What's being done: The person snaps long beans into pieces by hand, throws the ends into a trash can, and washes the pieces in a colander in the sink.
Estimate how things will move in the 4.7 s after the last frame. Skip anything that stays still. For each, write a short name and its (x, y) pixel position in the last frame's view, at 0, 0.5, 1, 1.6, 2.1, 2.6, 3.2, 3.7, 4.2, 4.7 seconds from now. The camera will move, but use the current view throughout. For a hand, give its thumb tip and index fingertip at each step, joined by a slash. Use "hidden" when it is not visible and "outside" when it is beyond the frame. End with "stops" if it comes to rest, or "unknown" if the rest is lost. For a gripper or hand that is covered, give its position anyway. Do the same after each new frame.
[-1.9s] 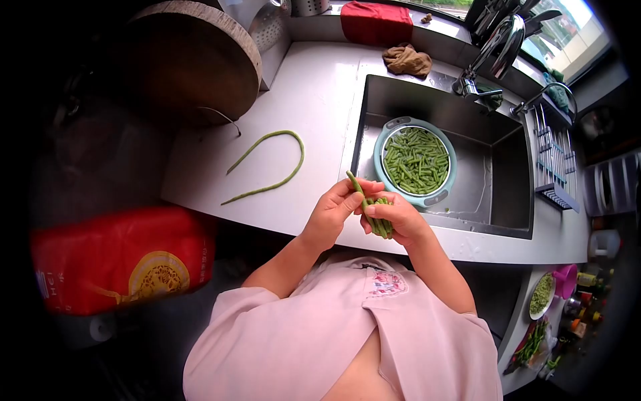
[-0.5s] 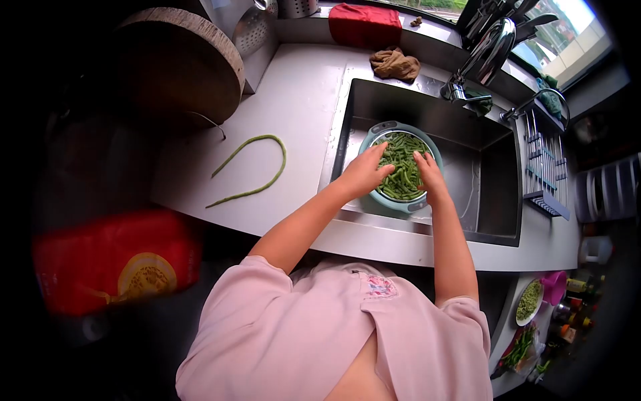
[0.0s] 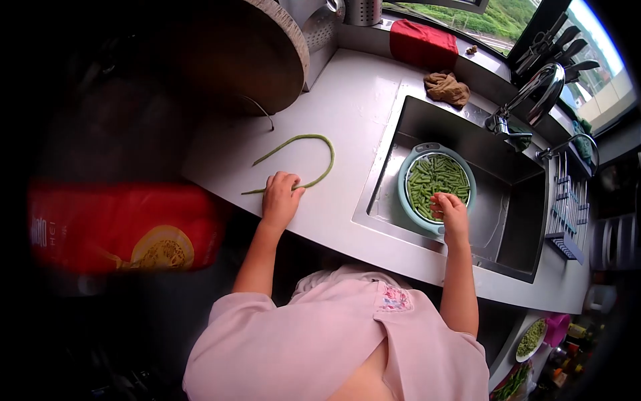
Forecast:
long green bean: (330, 147) (327, 149) (331, 149) (339, 165) (328, 194) (334, 188) (331, 187) (338, 198) (347, 200) (338, 218)
handful of snapped bean pieces: hidden hidden hidden hidden (414, 216) hidden hidden (393, 235) (403, 226) hidden
left hand: (298, 188)/(295, 177) (326, 164)/(330, 167) (335, 169)/(339, 168) (360, 192)/(361, 186) (371, 215)/(374, 208) (355, 198)/(364, 194) (364, 200)/(375, 199) (375, 210)/(385, 209) (373, 211)/(381, 211) (373, 212)/(379, 209)
right hand: (441, 195)/(436, 195) (366, 209)/(345, 212) (372, 219)/(359, 225) (390, 211)/(381, 215) (414, 202)/(411, 207) (389, 214)/(386, 224) (386, 218)/(381, 224) (389, 215)/(382, 223) (400, 204)/(394, 212) (395, 204)/(390, 211)

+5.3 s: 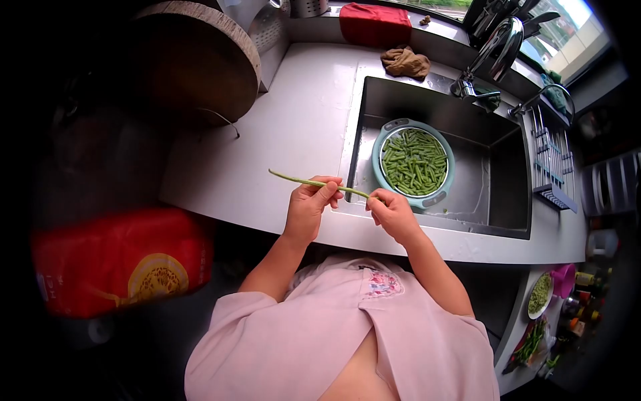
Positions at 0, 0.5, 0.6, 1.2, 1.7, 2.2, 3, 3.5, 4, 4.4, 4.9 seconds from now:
long green bean: (322, 184) (335, 191) (332, 186) (346, 199) (370, 203) (378, 202) hidden hidden hidden hidden hidden
handful of snapped bean pieces: hidden (380, 217) (378, 212) (380, 212) (397, 198) (390, 205) hidden hidden hidden hidden hidden
left hand: (340, 187)/(348, 184) (354, 198)/(361, 196) (353, 195)/(359, 193) (355, 198)/(360, 195) (357, 210)/(362, 203) (370, 203)/(374, 197) (404, 182)/(422, 142) (400, 176)/(424, 150) (398, 168)/(413, 152) (403, 164)/(414, 138) (398, 176)/(418, 149)
right hand: (369, 200)/(368, 208) (368, 203)/(365, 211) (368, 205)/(365, 212) (370, 205)/(364, 210) (396, 180)/(390, 185) (377, 207)/(376, 213) (431, 165)/(448, 142) (420, 187)/(429, 151) (418, 179)/(422, 156) (433, 170)/(433, 159) (432, 168)/(431, 147)

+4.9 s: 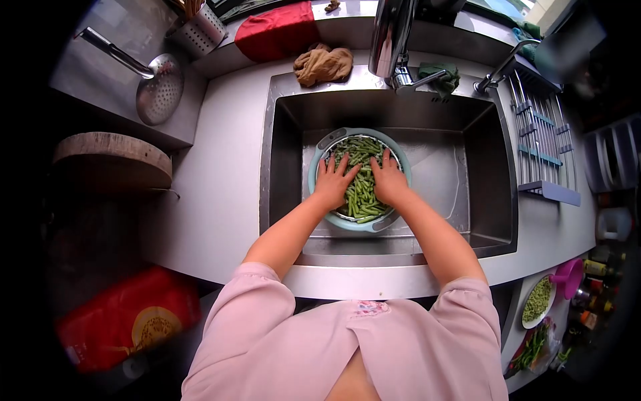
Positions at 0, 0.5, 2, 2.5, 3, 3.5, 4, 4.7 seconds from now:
left hand: (342, 199)/(359, 165) (342, 201)/(351, 151) (340, 201)/(347, 165) (318, 179)/(309, 171) (320, 177)/(312, 170) stops
right hand: (380, 182)/(376, 157) (376, 191)/(375, 149) (357, 188)/(356, 172) (396, 165)/(406, 157) (398, 165)/(403, 155) (401, 163)/(403, 154) stops

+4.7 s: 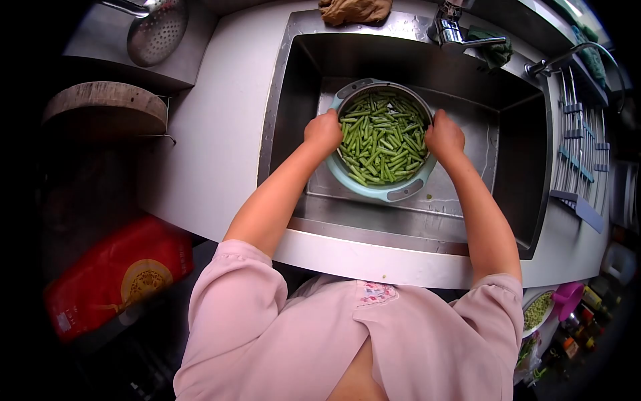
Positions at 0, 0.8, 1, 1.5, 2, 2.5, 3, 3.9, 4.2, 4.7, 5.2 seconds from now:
metal colander of bean pieces: (384, 136) (380, 141) (379, 139) (380, 137) (378, 139) (378, 140) (379, 143) (366, 128) (303, 102) (296, 119) (299, 112)
single green bean piece: hidden hidden hidden hidden hidden hidden hidden hidden (350, 188) (350, 188) (391, 159)
left hand: (339, 125)/(331, 121) (331, 134)/(333, 132) (331, 131)/(332, 129) (333, 127)/(330, 125) (332, 126)/(331, 122) (331, 130)/(333, 126) (329, 134)/(334, 131) (303, 145)/(304, 138) (236, 142)/(240, 132) (240, 159)/(242, 151) (244, 152)/(247, 142)
right hand: (433, 128)/(437, 121) (429, 131)/(428, 123) (403, 139)/(405, 135) (371, 176)/(363, 175) (403, 110)/(409, 106) (387, 93)/(409, 90) (413, 84)/(424, 89) (443, 121)/(442, 118) (425, 125)/(420, 110) (385, 146)/(384, 141) (385, 152)/(381, 137)

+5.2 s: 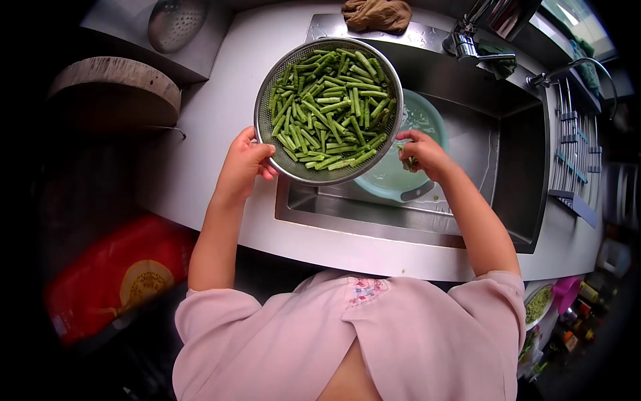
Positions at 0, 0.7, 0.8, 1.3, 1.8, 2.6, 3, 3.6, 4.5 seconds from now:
metal colander of bean pieces: (329, 110) (387, 143) (388, 143) (398, 143) stops
left hand: (272, 146)/(274, 137) (345, 149)/(342, 140) (346, 149)/(346, 142) (358, 147)/(356, 138) stops
right hand: (404, 153)/(398, 139) (438, 122)/(440, 117) (419, 126)/(424, 114) (392, 151)/(393, 122) (386, 166)/(379, 130) (390, 167)/(381, 138) (425, 169)/(429, 147) (426, 191)/(436, 167) (391, 162)/(379, 140)

